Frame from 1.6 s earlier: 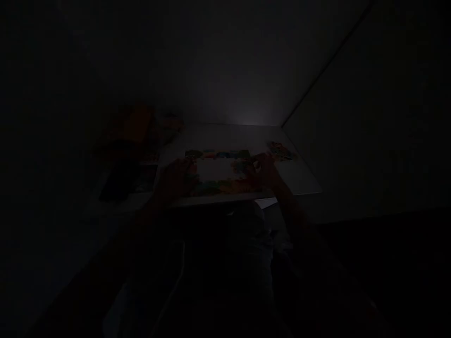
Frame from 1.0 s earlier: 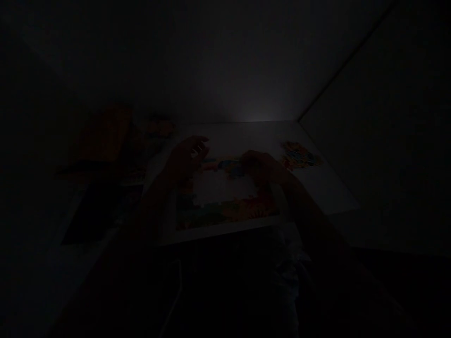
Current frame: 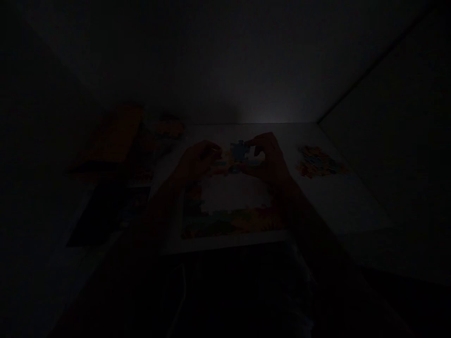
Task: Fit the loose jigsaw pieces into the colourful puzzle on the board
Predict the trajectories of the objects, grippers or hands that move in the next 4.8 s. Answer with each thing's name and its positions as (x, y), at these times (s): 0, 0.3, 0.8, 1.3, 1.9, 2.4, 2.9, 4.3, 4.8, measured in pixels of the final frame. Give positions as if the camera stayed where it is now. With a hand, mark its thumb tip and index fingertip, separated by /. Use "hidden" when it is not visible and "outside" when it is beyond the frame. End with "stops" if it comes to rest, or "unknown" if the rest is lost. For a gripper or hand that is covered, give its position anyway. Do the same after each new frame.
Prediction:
blue jigsaw piece with yellow edge: (239, 152) (245, 150) (238, 176) stops
left hand: (222, 153)/(217, 154) (207, 155)/(208, 154) (210, 161)/(209, 161) (210, 162)/(209, 162) (211, 163)/(208, 163) (211, 159)/(204, 164) stops
right hand: (234, 167)/(240, 146) (240, 166)/(248, 143) (241, 191)/(243, 171) (244, 187)/(237, 173) (295, 136)/(289, 133) (317, 168)/(328, 171) unknown

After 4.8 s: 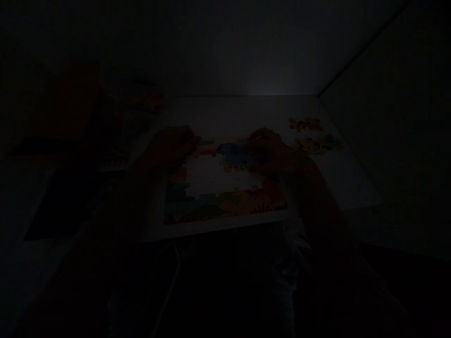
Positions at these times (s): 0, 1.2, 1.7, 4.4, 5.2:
right hand: (246, 172)/(239, 150) (244, 168)/(245, 148) (247, 158)/(247, 139) (303, 147)/(311, 138) (312, 146)/(321, 140)

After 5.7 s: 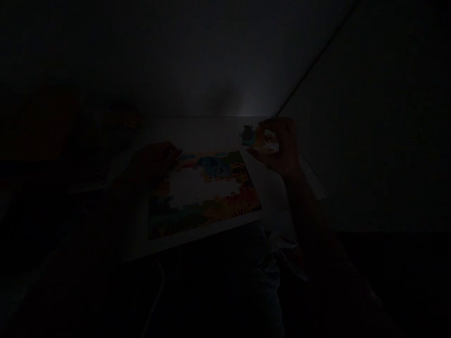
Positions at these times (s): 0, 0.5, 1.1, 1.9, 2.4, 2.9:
teal and orange jigsaw piece: (253, 138) (204, 156) (200, 146) (190, 175) (183, 197) (182, 200)
left hand: (180, 151)/(176, 159) (190, 149)/(190, 145) unknown
right hand: (247, 151)/(257, 125) (203, 170)/(200, 144) (202, 159)/(205, 139) (196, 186)/(190, 165) (192, 206)/(184, 186) (195, 207)/(186, 201)

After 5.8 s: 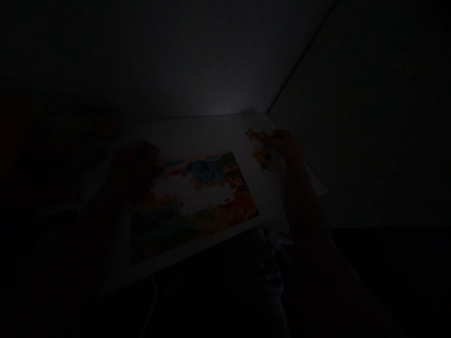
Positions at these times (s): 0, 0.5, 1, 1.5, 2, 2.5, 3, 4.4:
red and orange jigsaw piece: (266, 138) (225, 131) (179, 184) (177, 185) (173, 188) (168, 189) stops
left hand: (155, 151)/(154, 155) (153, 143)/(158, 155) (152, 138)/(162, 153) stops
right hand: (261, 137)/(270, 135) (223, 142)/(230, 124) (185, 195)/(175, 172) (188, 191)/(184, 183) (185, 199)/(176, 181) (181, 193)/(175, 177) (178, 194)/(174, 178) (180, 198)/(170, 189)

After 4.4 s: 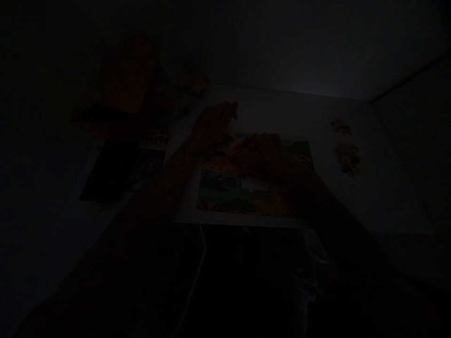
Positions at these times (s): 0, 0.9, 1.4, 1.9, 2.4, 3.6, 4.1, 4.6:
yellow jigsaw piece with dark patch: (351, 165) (351, 165) (349, 160) (331, 148) (268, 180) (255, 174) stops
right hand: (238, 169)/(230, 157) (402, 86)/(364, 99) (339, 164)/(357, 167) (322, 158)/(331, 151) (260, 193)/(270, 171) (251, 204)/(245, 180) (246, 212)/(241, 182) (246, 211)/(240, 185)

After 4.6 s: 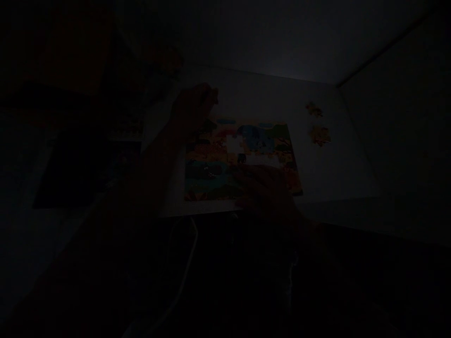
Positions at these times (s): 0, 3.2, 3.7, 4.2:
yellow and brown patterned jigsaw piece: (314, 111) hidden (302, 113) (294, 113)
left hand: (217, 89)/(215, 107) (215, 97)/(208, 107) stops

